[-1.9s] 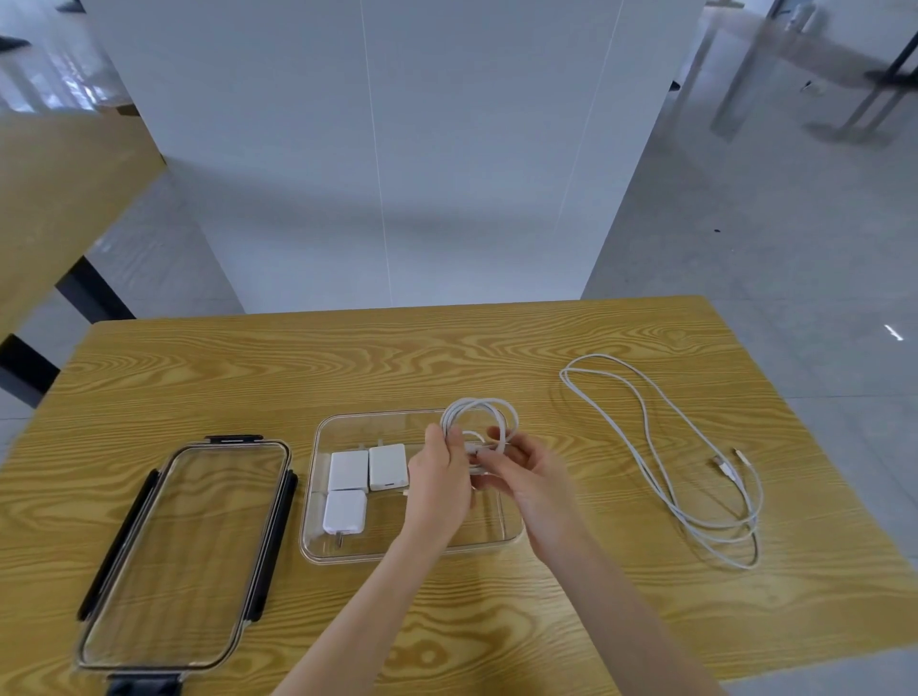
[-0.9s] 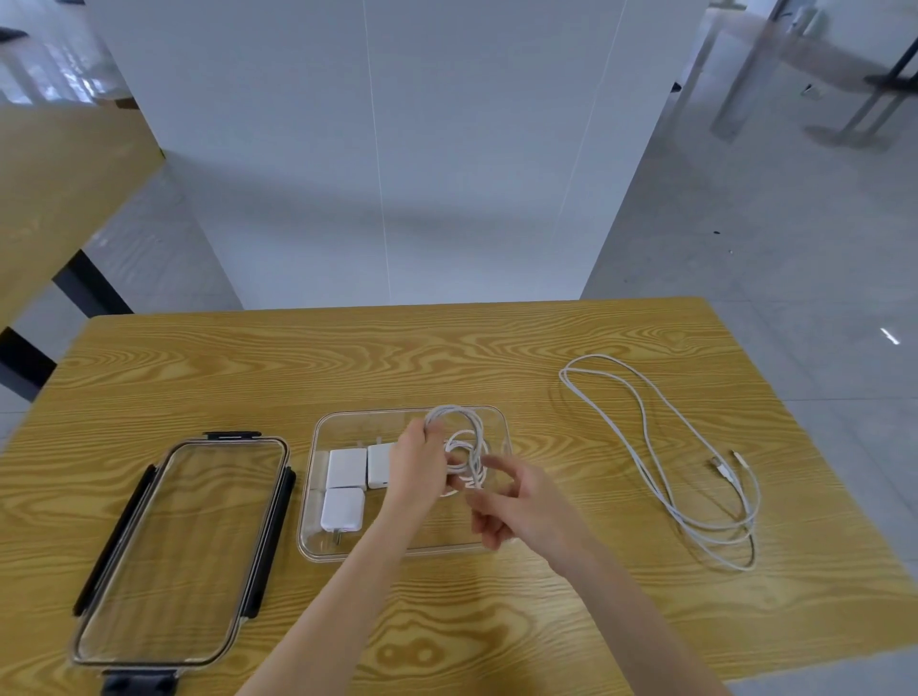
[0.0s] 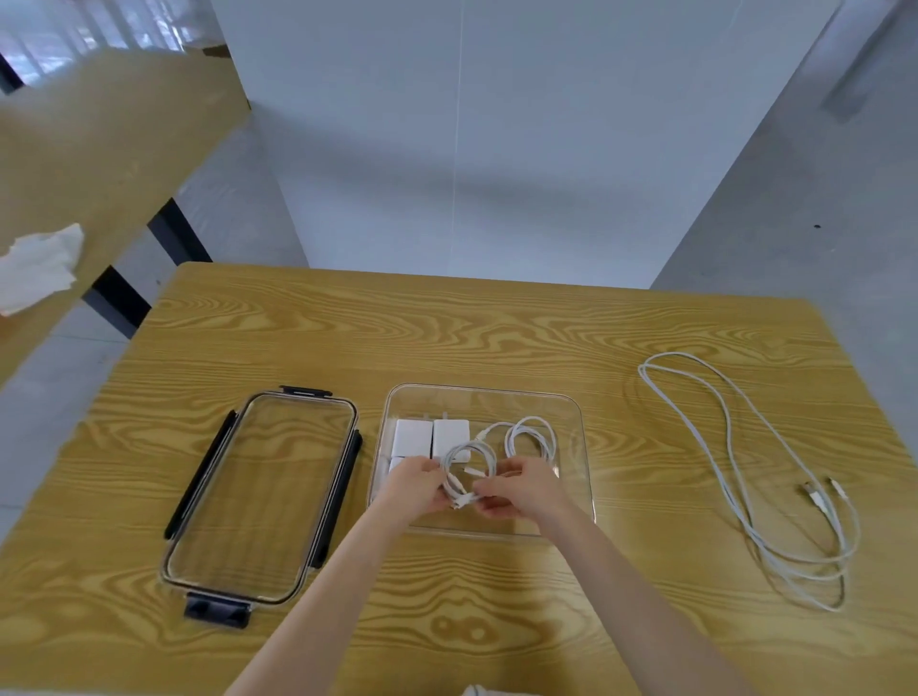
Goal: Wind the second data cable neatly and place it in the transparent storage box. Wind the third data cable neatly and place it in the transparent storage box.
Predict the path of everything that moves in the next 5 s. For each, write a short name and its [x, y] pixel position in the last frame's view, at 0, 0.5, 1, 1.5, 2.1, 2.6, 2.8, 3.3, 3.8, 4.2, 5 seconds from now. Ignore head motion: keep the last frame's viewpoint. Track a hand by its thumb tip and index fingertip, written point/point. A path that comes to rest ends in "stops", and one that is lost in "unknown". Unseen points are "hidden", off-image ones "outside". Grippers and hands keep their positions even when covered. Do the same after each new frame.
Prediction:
short white data cable: [468, 472] [456, 493] stops
long white data cable: [757, 484] [757, 484] [757, 484] [757, 484] [736, 455] [636, 460] [637, 463] [626, 474] [690, 502] [691, 507] [652, 486]
left hand: [442, 473]/[454, 477] [440, 487]/[433, 505] [517, 446]/[531, 453] [756, 499]/[761, 489] [728, 524]/[721, 502] [670, 515]/[673, 515] [670, 524]/[672, 536] [670, 524]/[675, 524] [690, 412]/[727, 439] [659, 409]/[664, 454] [559, 421]/[598, 428]
right hand: [471, 493]/[483, 482] [455, 509]/[468, 512] [522, 441]/[511, 445] [801, 524]/[792, 506] [740, 529]/[724, 519] [641, 546]/[629, 533] [639, 555]/[627, 545] [710, 527]/[706, 538] [667, 467]/[660, 458] [607, 477]/[587, 489] [576, 452]/[578, 473]

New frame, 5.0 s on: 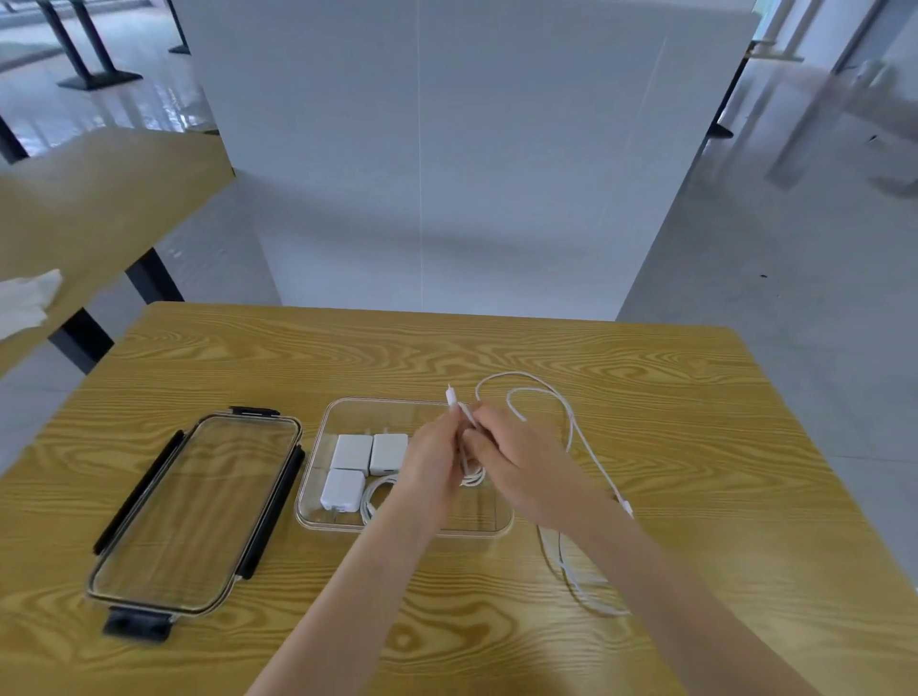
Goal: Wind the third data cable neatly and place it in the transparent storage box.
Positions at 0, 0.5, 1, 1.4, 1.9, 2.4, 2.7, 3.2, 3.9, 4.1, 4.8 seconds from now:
long white data cable: [538, 459] [526, 471] [526, 456] [511, 451] [521, 477] [490, 436] [518, 484] [491, 415] [527, 467] [510, 466] [491, 429]
left hand: [460, 408]/[495, 413] [514, 425]/[553, 460] [465, 409]/[498, 425] [484, 382]/[530, 400] [496, 453]/[524, 480] [470, 375]/[518, 387] [523, 454]/[552, 492] [461, 380]/[496, 393] [520, 439]/[550, 469] [499, 429]/[534, 461] [491, 370]/[541, 390]
right hand: [465, 427]/[470, 449] [489, 452]/[477, 448] [464, 423]/[477, 428] [466, 471]/[492, 495] [524, 437]/[537, 439] [476, 482]/[499, 502] [514, 445]/[525, 452] [478, 431]/[476, 404] [530, 432]/[540, 433] [513, 426]/[529, 437] [499, 469]/[511, 484]

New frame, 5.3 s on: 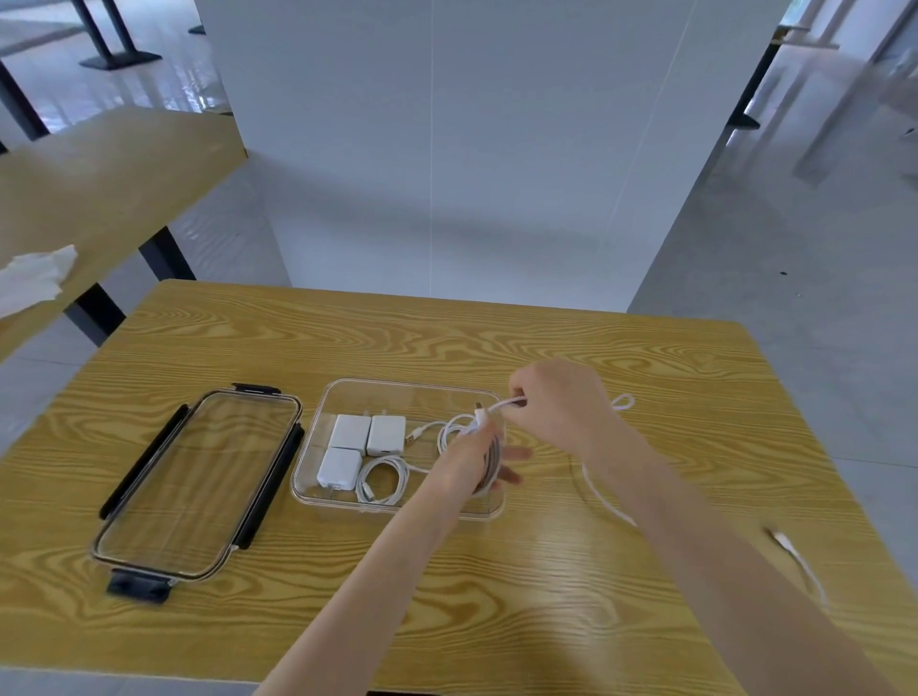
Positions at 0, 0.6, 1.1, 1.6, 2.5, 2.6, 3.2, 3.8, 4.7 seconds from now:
long white data cable: [491, 458] [483, 406] [473, 445] [458, 395] [465, 411] [460, 415] [459, 411] [440, 447] [403, 413]
left hand: [493, 413]/[518, 441] [484, 356]/[536, 385] [465, 404]/[495, 436] [441, 341]/[498, 346] [450, 373]/[489, 402] [444, 373]/[488, 390] [447, 372]/[468, 387] [412, 395]/[431, 429] [384, 360]/[383, 402]
right hand: [507, 395]/[528, 410] [481, 452]/[491, 476] [477, 404]/[499, 422] [461, 454]/[468, 487] [464, 399]/[475, 432] [472, 403]/[478, 439] [453, 469]/[487, 469] [436, 429]/[447, 460] [408, 401]/[414, 433]

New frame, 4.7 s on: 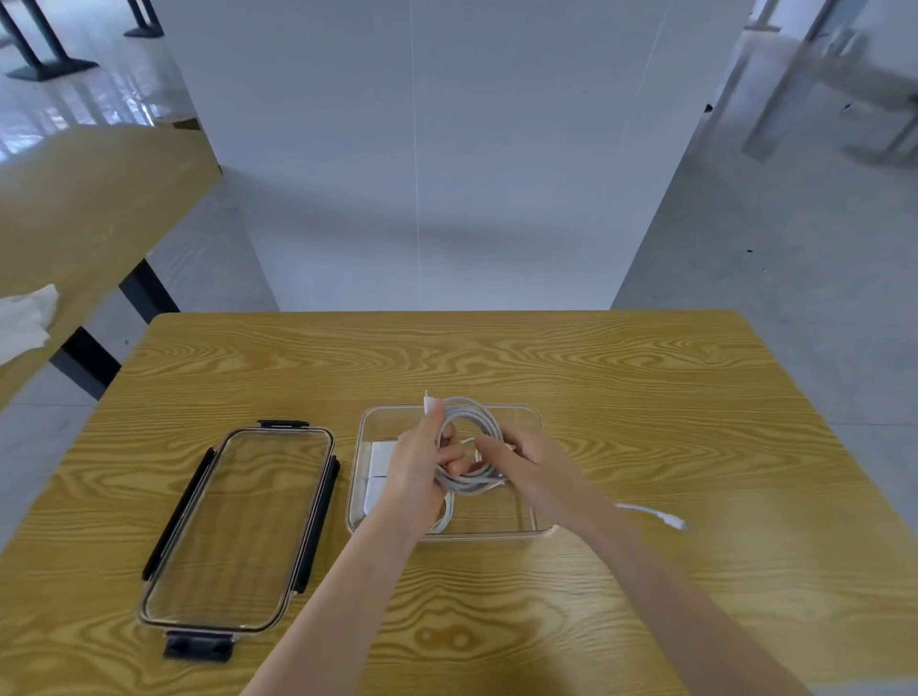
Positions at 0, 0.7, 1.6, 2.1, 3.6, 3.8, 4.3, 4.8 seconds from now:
long white data cable: [469, 446] [445, 422] [456, 426] [458, 438] [468, 465] [465, 472] [459, 470] [473, 478]
left hand: [441, 394]/[449, 437] [404, 367]/[412, 409] [409, 370]/[424, 410] [420, 384]/[433, 423] [448, 407]/[448, 447] [447, 418]/[445, 460] [435, 417]/[435, 458] [465, 418]/[453, 462]
right hand: [474, 435]/[481, 465] [548, 452]/[555, 462] [527, 432]/[509, 429] [487, 426]/[462, 437] [484, 361]/[479, 368] [568, 292]/[560, 297] [575, 322]/[553, 318] [468, 415]/[472, 384]

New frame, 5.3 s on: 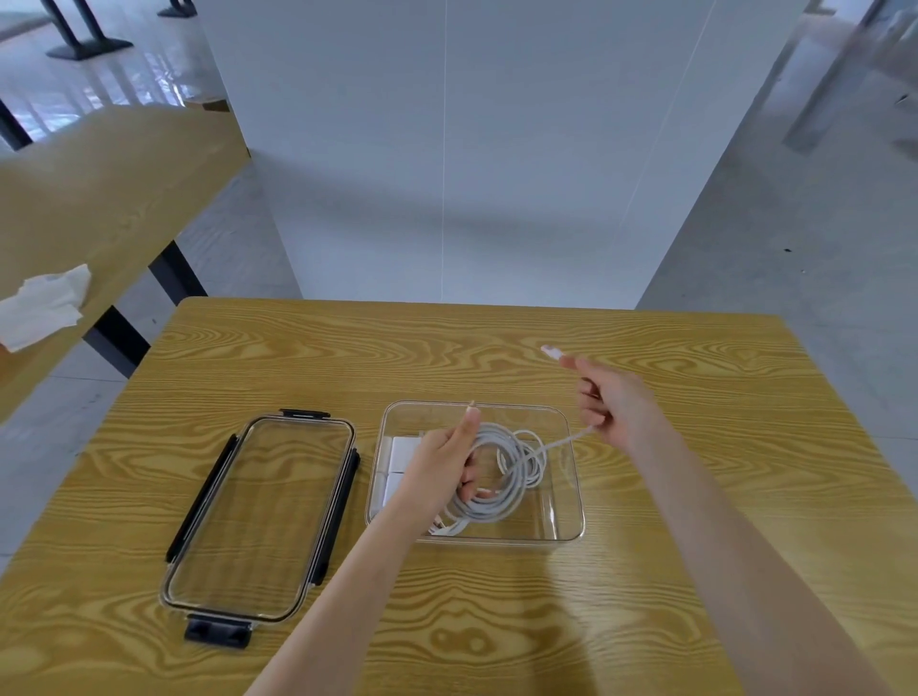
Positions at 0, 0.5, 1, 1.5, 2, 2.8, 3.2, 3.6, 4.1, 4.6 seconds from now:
long white data cable: [489, 471] [482, 466] [481, 471] [480, 474] [478, 468] [481, 448] [477, 453] [484, 461] [482, 464] [481, 452]
left hand: [483, 408]/[465, 462] [471, 402]/[463, 452] [469, 408]/[463, 455] [466, 417]/[479, 455] [456, 403]/[471, 453] [453, 384]/[450, 431] [448, 391]/[452, 437] [457, 408]/[464, 447] [454, 400]/[477, 451] [452, 395]/[456, 442]
right hand: [576, 366]/[558, 366] [516, 431]/[505, 439] [511, 439]/[495, 453] [497, 439]/[468, 434] [459, 462]/[445, 441] [536, 449]/[527, 439] [531, 473]/[509, 444] [500, 456]/[491, 428] [459, 464]/[449, 422] [491, 391]/[486, 385]

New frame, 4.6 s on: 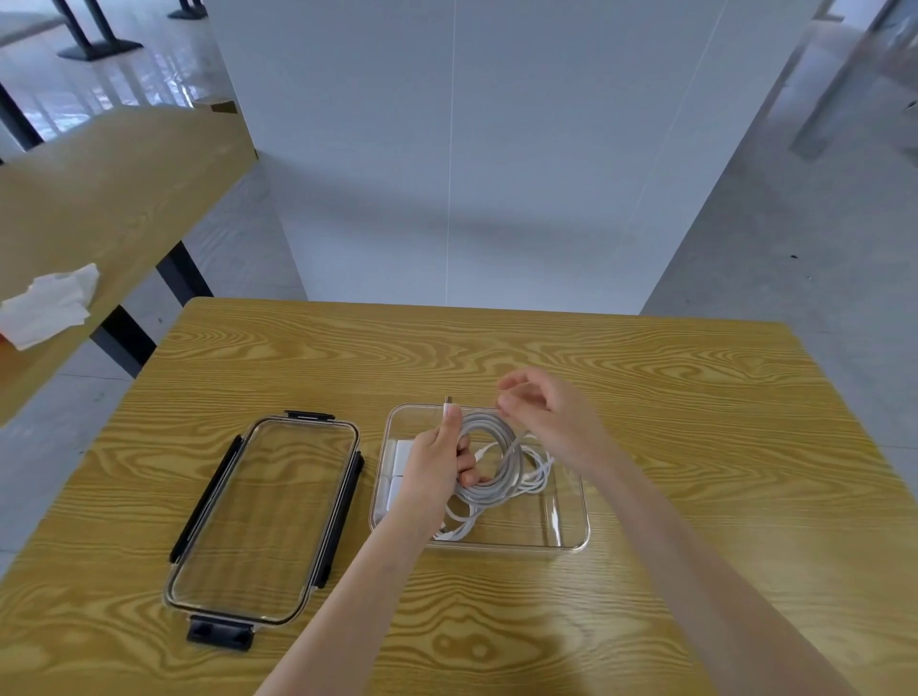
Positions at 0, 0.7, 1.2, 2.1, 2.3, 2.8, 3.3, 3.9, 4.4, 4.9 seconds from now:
long white data cable: [486, 458] [483, 456] [483, 464] [478, 479] [478, 476] [540, 528] [491, 485] [510, 455] [513, 439] [521, 466]
left hand: [458, 399]/[462, 447] [458, 394]/[455, 440] [459, 402]/[465, 443] [457, 422]/[468, 461] [468, 416]/[464, 464] [542, 463]/[538, 489] [456, 408]/[502, 443] [463, 458]/[484, 423] [469, 448]/[455, 448] [511, 449]/[502, 472]
right hand: [498, 396]/[493, 390] [545, 483]/[510, 452] [511, 463]/[492, 437] [463, 435]/[461, 422] [459, 399]/[455, 391] [426, 410]/[427, 407] [473, 419]/[472, 420] [526, 406]/[528, 424] [539, 396]/[539, 411] [552, 442]/[540, 450]

